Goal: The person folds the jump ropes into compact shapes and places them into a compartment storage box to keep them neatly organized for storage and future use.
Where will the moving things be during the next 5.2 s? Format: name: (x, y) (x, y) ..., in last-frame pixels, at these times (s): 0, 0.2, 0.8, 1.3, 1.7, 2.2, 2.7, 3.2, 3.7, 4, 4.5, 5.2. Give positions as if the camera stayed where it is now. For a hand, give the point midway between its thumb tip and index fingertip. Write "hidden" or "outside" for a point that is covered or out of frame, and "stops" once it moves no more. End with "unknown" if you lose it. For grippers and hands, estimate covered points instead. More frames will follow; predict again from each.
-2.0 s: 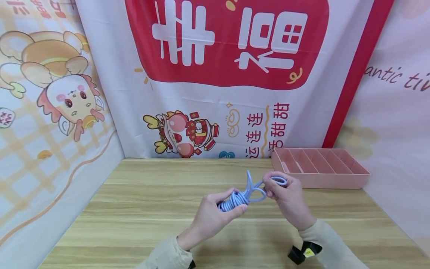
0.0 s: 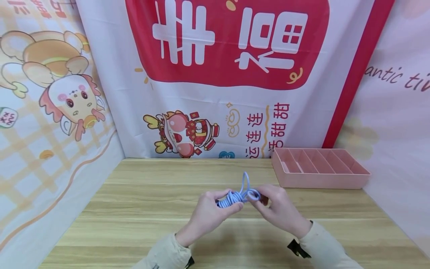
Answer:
light blue jump rope: (231, 199) (230, 197) (218, 182) (212, 182) (203, 175) (200, 168) (201, 166) (220, 170) (225, 173) (225, 174) (227, 177) (227, 176)
left hand: (236, 196) (235, 195) (222, 181) (213, 178) (202, 170) (196, 165) (198, 162) (218, 170) (223, 173) (223, 171) (226, 173) (228, 176)
right hand: (245, 198) (247, 191) (253, 189) (253, 190) (249, 189) (246, 192) (245, 193) (248, 186) (255, 175) (255, 175) (254, 178) (250, 181)

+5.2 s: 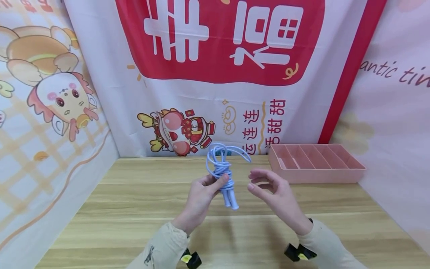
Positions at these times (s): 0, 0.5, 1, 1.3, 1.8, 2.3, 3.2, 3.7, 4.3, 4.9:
light blue jump rope: (224, 175) (227, 177) (231, 182) (236, 181) (248, 180) (252, 180) (282, 166) (289, 163) (285, 158) (283, 154)
left hand: (225, 175) (228, 178) (232, 182) (237, 181) (250, 179) (249, 183) (225, 183) (215, 183) (211, 182) (208, 184)
right hand: (247, 179) (238, 186) (230, 195) (232, 194) (247, 192) (249, 192) (278, 175) (289, 168) (286, 157) (283, 153)

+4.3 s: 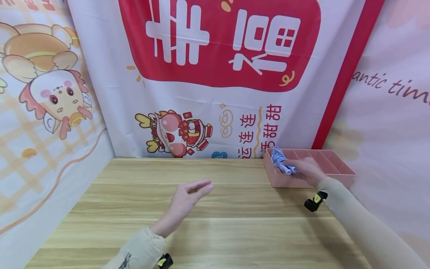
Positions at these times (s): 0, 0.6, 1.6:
left hand: (209, 184) (206, 186) (211, 193)

